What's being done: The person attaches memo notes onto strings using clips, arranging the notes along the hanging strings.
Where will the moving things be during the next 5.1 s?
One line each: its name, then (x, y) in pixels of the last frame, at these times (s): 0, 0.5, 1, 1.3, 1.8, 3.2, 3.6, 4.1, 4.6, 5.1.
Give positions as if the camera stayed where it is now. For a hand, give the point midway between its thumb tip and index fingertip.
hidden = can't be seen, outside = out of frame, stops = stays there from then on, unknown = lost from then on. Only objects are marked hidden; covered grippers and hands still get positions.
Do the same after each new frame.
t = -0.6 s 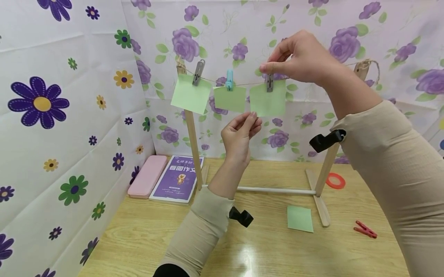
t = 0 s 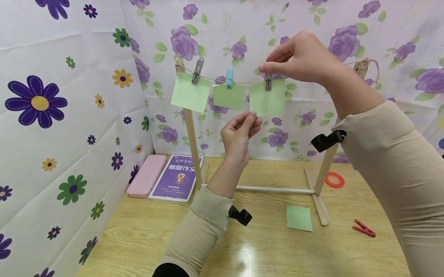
red clothespin: (364, 229) (364, 229) (364, 229) (364, 229) (364, 229) (364, 229) (364, 229) (362, 226) (363, 229) (354, 224)
left hand: (251, 114) (254, 114) (253, 115) (253, 121) (251, 146) (261, 196) (274, 202) (288, 207) (285, 216) (278, 216)
right hand: (260, 69) (282, 52) (306, 76) (320, 93) (324, 143) (343, 203) (345, 216) (342, 223) (345, 228) (339, 223)

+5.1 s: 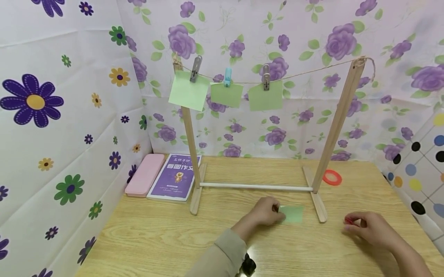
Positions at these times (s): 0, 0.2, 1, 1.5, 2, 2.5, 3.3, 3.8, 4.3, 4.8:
green memo note: (291, 214) (288, 204) (284, 164) (285, 151) (289, 140) (300, 129) (314, 114) (320, 106) (326, 97) (326, 93)
red clothespin: (351, 221) (349, 210) (340, 177) (336, 153) (342, 134) (341, 114) (346, 63) (343, 57) (340, 62) (337, 66)
left hand: (276, 214) (278, 203) (271, 169) (271, 159) (274, 148) (282, 137) (294, 126) (300, 119) (304, 111) (304, 108)
right hand: (337, 220) (336, 209) (333, 172) (329, 152) (334, 134) (337, 113) (346, 52) (343, 42) (340, 48) (334, 55)

